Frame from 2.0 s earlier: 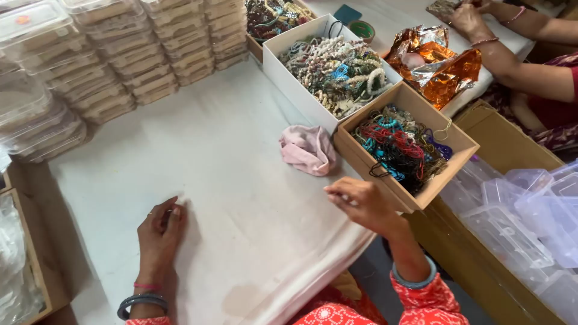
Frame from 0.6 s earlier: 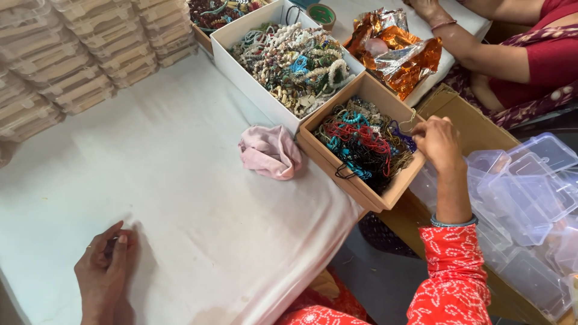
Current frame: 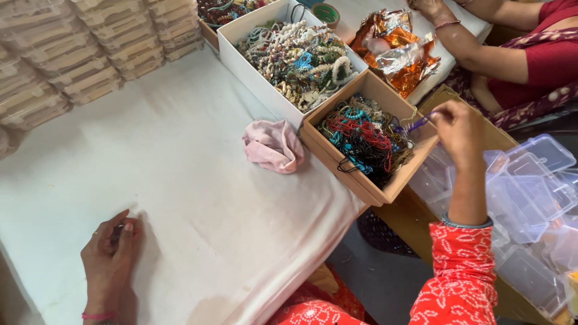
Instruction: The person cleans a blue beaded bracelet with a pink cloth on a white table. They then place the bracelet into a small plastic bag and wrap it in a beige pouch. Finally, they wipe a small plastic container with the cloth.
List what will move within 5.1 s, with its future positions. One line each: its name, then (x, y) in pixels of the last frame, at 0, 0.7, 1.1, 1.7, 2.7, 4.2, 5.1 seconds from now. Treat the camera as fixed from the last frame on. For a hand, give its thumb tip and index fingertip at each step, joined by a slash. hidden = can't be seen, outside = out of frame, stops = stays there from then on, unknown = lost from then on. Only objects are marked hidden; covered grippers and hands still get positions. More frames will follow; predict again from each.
blue beaded bracelet: (413, 125) (377, 143) (200, 182) (168, 197) (186, 174) (183, 199) (183, 218)
pink cloth: (273, 145) (273, 145) (273, 145) (255, 140) (216, 148) (234, 132) (205, 168)
left hand: (128, 226)/(127, 213) (128, 223)/(125, 211) (128, 223)/(125, 212) (173, 232)/(154, 211) (185, 197)/(182, 184) (175, 243)/(176, 232) (184, 247)/(178, 245)
right hand: (432, 116)/(433, 112) (412, 102)/(416, 95) (236, 123)/(233, 109) (261, 158)/(254, 131) (226, 158)/(210, 145) (237, 137)/(232, 121) (219, 180)/(202, 172)

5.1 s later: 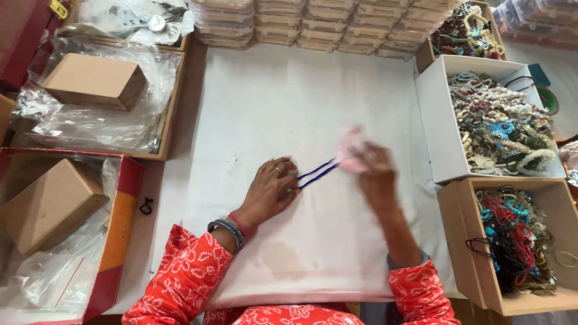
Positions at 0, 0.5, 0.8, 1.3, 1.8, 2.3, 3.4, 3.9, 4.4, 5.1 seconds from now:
blue beaded bracelet: (317, 172) (325, 172) (338, 164) (323, 175) (327, 170) (322, 171) (310, 175) (346, 160) stops
pink cloth: (350, 149) (380, 139) (301, 169) (355, 146) (367, 142) (358, 155) (334, 155) (314, 163) (313, 174) (321, 171)
left hand: (297, 192)/(295, 188) (292, 190)/(292, 183) (295, 191)/(283, 151) (295, 191)/(283, 151) (291, 187)/(285, 152) (289, 186)/(285, 153) (291, 185)/(286, 154) (290, 185)/(285, 155) (291, 188)/(286, 155) (288, 183)/(285, 154)
right hand: (354, 166)/(351, 151) (384, 162)/(383, 144) (299, 212)/(290, 188) (359, 168)/(353, 152) (368, 171)/(364, 149) (368, 181)/(358, 163) (325, 189)/(320, 164) (307, 198)/(298, 172) (317, 213)/(298, 199) (335, 202)/(316, 188)

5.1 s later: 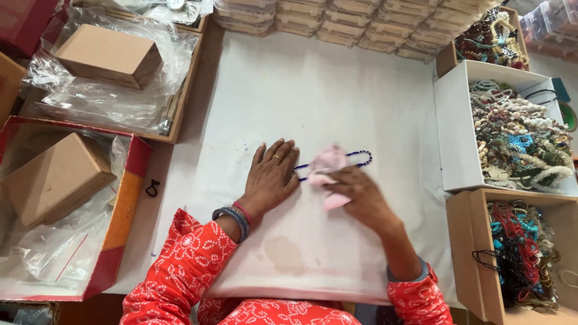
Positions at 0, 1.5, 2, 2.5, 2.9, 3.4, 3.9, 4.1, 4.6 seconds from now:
blue beaded bracelet: (352, 160) (335, 163) (342, 163) (349, 162) (392, 142) (347, 167) (344, 167) (352, 159) (335, 174)
pink cloth: (329, 168) (413, 149) (406, 146) (406, 147) (408, 147) (408, 147) (408, 145) (320, 177) (362, 152)
left hand: (295, 178)/(294, 148) (300, 175)/(300, 151) (366, 155)/(373, 148) (371, 144)/(373, 143) (405, 128)/(418, 128) (298, 195)/(305, 171) (307, 204)/(314, 183) (308, 207)/(317, 186) (305, 203)/(312, 188)
right hand: (341, 200)/(323, 185) (413, 164)/(411, 151) (406, 166)/(403, 153) (404, 163)/(404, 153) (406, 162)/(404, 152) (401, 163)/(405, 150) (403, 159)/(406, 143) (343, 184)/(333, 166) (365, 178)/(362, 151)

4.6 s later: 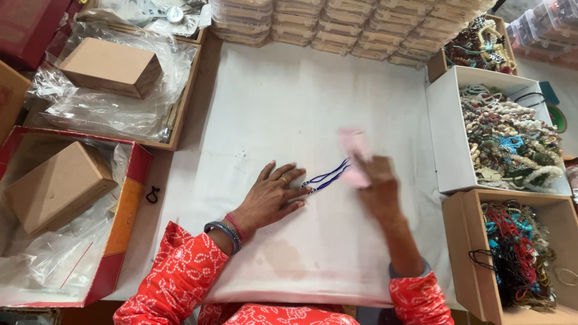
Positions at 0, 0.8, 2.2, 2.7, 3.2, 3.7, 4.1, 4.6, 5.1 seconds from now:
blue beaded bracelet: (329, 176) (350, 163) (334, 174) (336, 173) (329, 175) (329, 176) (318, 179) (310, 185) (355, 164)
pink cloth: (355, 153) (329, 173) (373, 156) (378, 159) (363, 164) (359, 165) (342, 165) (329, 166) (322, 169)
right hand: (359, 179)/(355, 153) (340, 203)/(327, 190) (377, 172)/(371, 150) (372, 171)/(371, 154) (363, 182)/(352, 162) (365, 185)/(352, 169) (339, 190)/(330, 172) (327, 196)/(314, 177) (320, 201)/(307, 180)

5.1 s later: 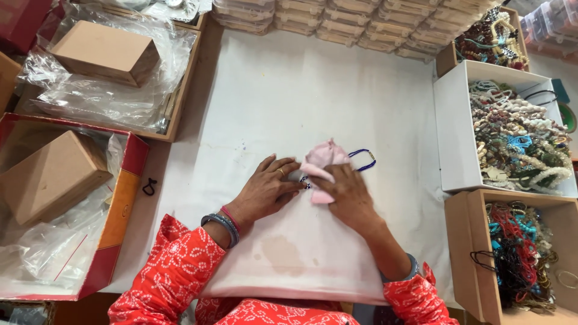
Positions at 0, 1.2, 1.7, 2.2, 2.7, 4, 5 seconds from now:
blue beaded bracelet: (359, 161) (360, 160) (358, 159) (359, 161) (318, 178) (336, 171) (336, 169)
pink cloth: (325, 164) (332, 167) (328, 169) (329, 170) (336, 155) (394, 155) (426, 167)
right hand: (321, 198)/(309, 176) (336, 201)/(319, 181) (336, 202)/(315, 184) (345, 204)/(317, 185) (332, 188)/(325, 163) (394, 170)/(388, 154) (370, 159)/(372, 157)

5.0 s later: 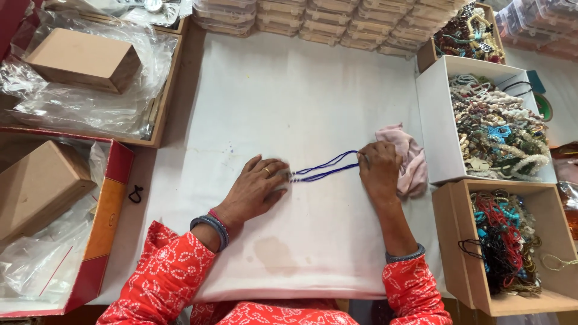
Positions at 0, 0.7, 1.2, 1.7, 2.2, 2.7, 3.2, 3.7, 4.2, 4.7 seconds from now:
blue beaded bracelet: (326, 168) (325, 175) (344, 164) (339, 159) (337, 154) (337, 152) (331, 158) (331, 158) (325, 182) (328, 176)
left hand: (284, 192)/(286, 182) (318, 165)/(326, 140) (309, 168)/(318, 157) (295, 152)/(303, 143) (290, 159)/(304, 131) (296, 146)/(304, 140) (290, 146)/(292, 137) (292, 144)/(304, 138) (312, 159)/(326, 155) (300, 151)/(324, 149)
right hand: (359, 156)/(361, 154) (339, 174)/(337, 169) (383, 152)/(383, 147) (385, 151)/(383, 145) (371, 153)/(370, 149) (371, 154)/(369, 149) (374, 156)/(373, 148) (369, 158)/(367, 150) (343, 180)/(338, 177) (342, 171)/(340, 162)

